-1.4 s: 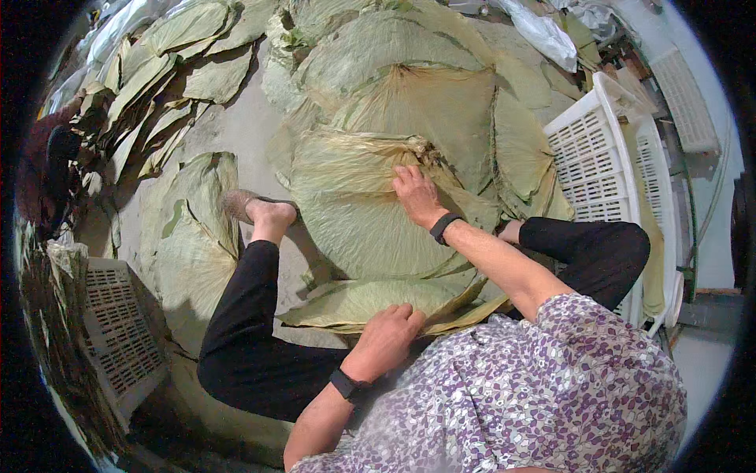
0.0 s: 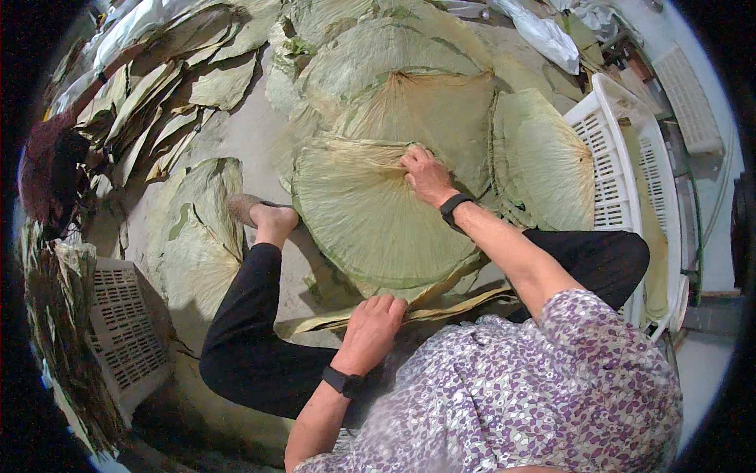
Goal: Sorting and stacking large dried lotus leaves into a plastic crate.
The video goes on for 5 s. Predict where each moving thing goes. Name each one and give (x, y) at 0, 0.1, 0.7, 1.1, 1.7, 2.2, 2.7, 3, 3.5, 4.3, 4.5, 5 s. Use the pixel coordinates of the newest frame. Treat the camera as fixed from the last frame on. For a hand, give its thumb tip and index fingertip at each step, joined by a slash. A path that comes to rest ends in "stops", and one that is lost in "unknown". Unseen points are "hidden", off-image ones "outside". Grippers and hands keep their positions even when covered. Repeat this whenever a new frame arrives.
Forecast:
green fan-shaped lotus leaf: (378, 219) (377, 224) (390, 233) hidden hidden hidden hidden hidden hidden hidden hidden hidden
green-rimmed dried lotus leaf: hidden hidden (382, 310) (378, 240) (400, 232) (398, 228) hidden hidden hidden hidden hidden hidden
olive dried lotus leaf: hidden hidden hidden hidden hidden hidden (409, 268) (393, 247) (413, 240) hidden hidden hidden
lotus leaf with broad green rim: hidden hidden hidden hidden hidden hidden hidden hidden (362, 293) (380, 269) (394, 270) (388, 263)
left hand: (392, 319)/(399, 307) (394, 318)/(397, 308) (399, 330)/(407, 314) (401, 329)/(407, 319) (402, 326)/(407, 308) (404, 327)/(409, 313) (400, 315)/(399, 306) (401, 323)/(407, 307) (406, 326)/(414, 307) (394, 315)/(413, 292) (394, 315)/(412, 293) (403, 337)/(410, 321)
right hand: (408, 175)/(403, 162) (413, 181)/(407, 171) (425, 305)/(407, 293) (410, 204)/(413, 192) (424, 307)/(414, 300) (428, 199)/(434, 179) (420, 288)/(414, 294) (430, 207)/(435, 209) (428, 277)/(426, 274) (420, 272)/(437, 266) (430, 273)/(448, 272) (426, 258)/(429, 242)

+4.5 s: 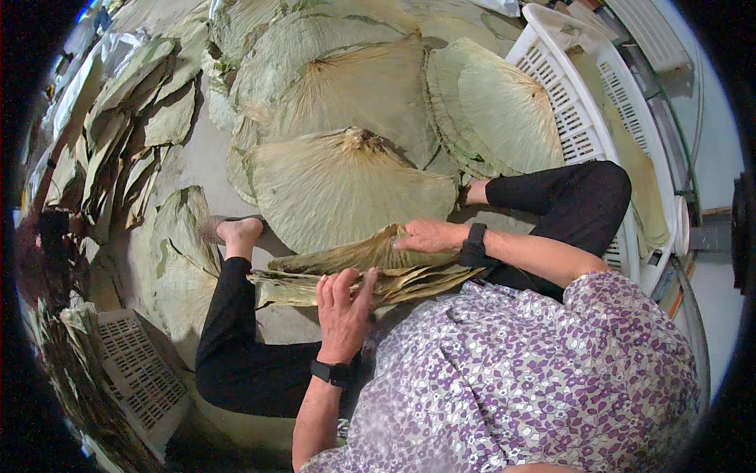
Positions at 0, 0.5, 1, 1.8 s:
lotus leaf with broad green rim: (354, 253) (351, 248) (482, 90) (478, 108)
large pale dried lotus leaf: (348, 192) (348, 192) (348, 192) (326, 210)
left hand: (361, 298)/(372, 272) (377, 318)/(380, 301) (374, 316)/(376, 302) (378, 309)/(376, 296)
right hand: (394, 249)/(416, 243) (390, 234)/(392, 216) (526, 86)/(530, 78) (377, 177)/(371, 158)

